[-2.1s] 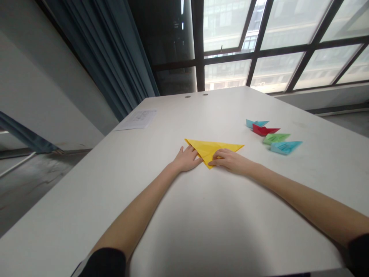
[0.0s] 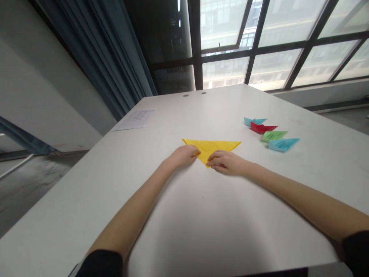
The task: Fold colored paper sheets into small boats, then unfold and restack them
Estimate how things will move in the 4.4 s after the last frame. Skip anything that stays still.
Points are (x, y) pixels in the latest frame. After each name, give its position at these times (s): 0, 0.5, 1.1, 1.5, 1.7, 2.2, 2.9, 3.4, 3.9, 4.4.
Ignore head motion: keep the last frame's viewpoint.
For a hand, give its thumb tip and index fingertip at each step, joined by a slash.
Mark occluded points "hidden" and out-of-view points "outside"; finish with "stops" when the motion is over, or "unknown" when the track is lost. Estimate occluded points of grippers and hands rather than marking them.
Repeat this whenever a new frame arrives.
yellow paper sheet: (209, 149) (208, 149) (209, 150) (208, 149) (208, 149) (205, 151) (208, 153) (209, 156) (217, 144) (214, 143)
left hand: (196, 155)/(201, 156) (194, 148)/(190, 145) (191, 148)/(181, 138) (200, 151)/(197, 141) (201, 153)/(196, 142) (201, 153)/(196, 141) (201, 156)/(195, 142) (197, 150)/(193, 139) (196, 147)/(186, 133) (197, 145)/(197, 138)
right hand: (214, 167)/(207, 167) (213, 167)/(207, 168) (214, 167)/(207, 167) (213, 167)/(206, 168) (211, 167)/(206, 167) (206, 154)/(204, 143) (225, 161)/(221, 143) (225, 153)/(222, 154) (235, 134)/(234, 137) (234, 138)/(234, 130)

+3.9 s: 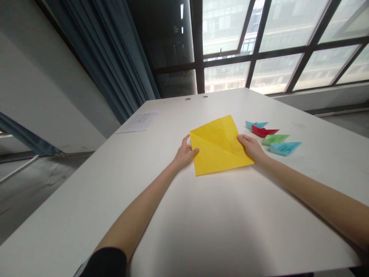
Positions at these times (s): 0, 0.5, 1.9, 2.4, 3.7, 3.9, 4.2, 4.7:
yellow paper sheet: (219, 146) (216, 145) (217, 148) (217, 146) (219, 155) (221, 159) (223, 159) (220, 154)
left hand: (199, 148)/(189, 135) (200, 146)/(200, 140) (204, 149)/(204, 140) (204, 153)/(204, 139) (213, 149)/(216, 144) (215, 147)/(219, 148) (211, 141)/(213, 139) (206, 151)/(209, 144)
right hand: (237, 137)/(235, 139) (236, 140)/(236, 133) (232, 141)/(231, 139) (233, 142)/(231, 139) (226, 147)/(224, 143) (226, 147)/(226, 147) (224, 146)/(226, 148) (226, 144)/(224, 143)

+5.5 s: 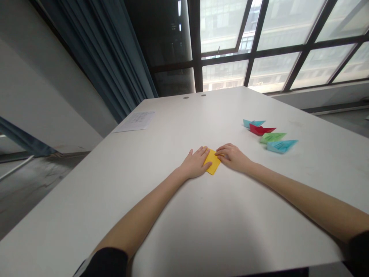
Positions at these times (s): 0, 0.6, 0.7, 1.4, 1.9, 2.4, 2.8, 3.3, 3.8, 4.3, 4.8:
yellow paper sheet: (213, 160) (211, 160) (211, 160) (210, 158) (207, 151) (214, 160) (212, 157) stops
left hand: (212, 163)/(211, 151) (215, 169)/(209, 149) (215, 170)/(209, 148) (206, 163)/(206, 148) (206, 159)/(203, 152) (215, 166)/(213, 169) (208, 160)/(205, 152) (205, 158)/(202, 151) (203, 158)/(202, 151) (202, 160)/(206, 161) (211, 163)/(209, 160)
right hand: (220, 156)/(215, 156) (217, 161)/(213, 157) (217, 161)/(213, 157) (219, 160)/(215, 156) (216, 169)/(208, 162) (219, 156)/(216, 154) (221, 156)/(219, 149) (223, 154)/(221, 149) (225, 155)/(223, 154) (227, 156)/(221, 158) (220, 159)/(216, 157)

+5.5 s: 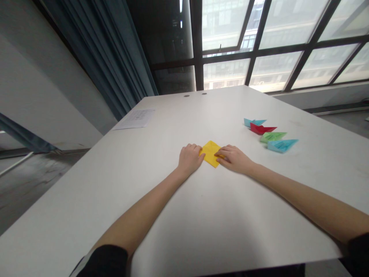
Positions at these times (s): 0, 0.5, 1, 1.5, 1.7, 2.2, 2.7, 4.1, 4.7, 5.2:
yellow paper sheet: (212, 153) (212, 153) (212, 153) (211, 152) (212, 152) (212, 152) (212, 151) (219, 138) (214, 149) (214, 150)
left hand: (204, 154)/(201, 152) (202, 154)/(202, 149) (199, 154)/(205, 152) (205, 157)/(208, 157) (206, 158)/(211, 155) (201, 152)/(198, 151) (201, 150)/(201, 152) (198, 148)/(201, 144) (210, 159)/(215, 158) (210, 161)/(212, 162)
right hand: (218, 160)/(215, 157) (218, 160)/(215, 157) (218, 160)/(216, 156) (220, 160)/(214, 161) (221, 162)/(215, 166) (222, 163)/(215, 167) (222, 164)/(215, 167) (230, 142)/(228, 139) (220, 163)/(215, 160) (226, 150)/(223, 145)

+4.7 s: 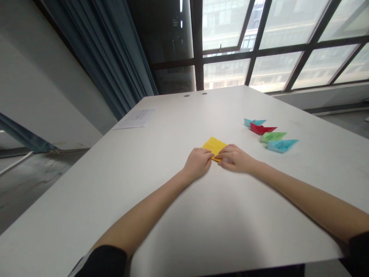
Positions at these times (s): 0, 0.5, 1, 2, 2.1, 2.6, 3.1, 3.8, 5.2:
yellow paper sheet: (214, 148) (214, 150) (215, 151) (212, 152) (211, 152) (209, 152) (210, 155) (213, 157) (213, 153)
left hand: (210, 159)/(215, 158) (211, 161)/(213, 162) (211, 160)/(211, 152) (210, 157)/(206, 157) (208, 155)/(203, 157) (202, 151)/(201, 150) (199, 155)/(204, 152) (205, 159)/(209, 158) (205, 152)/(207, 153)
right hand: (221, 163)/(216, 160) (226, 150)/(223, 145) (227, 151)/(223, 149) (220, 157)/(215, 155) (220, 157)/(216, 155) (219, 158)/(214, 158) (220, 158)/(215, 157) (221, 159)/(214, 159) (222, 163)/(215, 163)

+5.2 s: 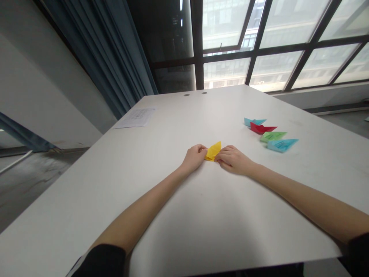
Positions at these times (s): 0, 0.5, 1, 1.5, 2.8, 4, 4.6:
yellow paper sheet: (213, 152) (213, 143) (213, 144) (213, 144) (216, 151) (212, 152) (225, 150)
left hand: (205, 151)/(207, 152) (216, 155)/(212, 152) (215, 149)/(207, 149) (218, 150)/(208, 147) (210, 150)/(209, 146) (210, 149)/(209, 136) (217, 150)/(217, 143)
right hand: (222, 162)/(215, 163) (219, 153)/(215, 144) (216, 155)/(215, 145) (219, 155)/(214, 144) (224, 148)/(217, 144) (217, 154)/(214, 144) (223, 148)/(220, 145)

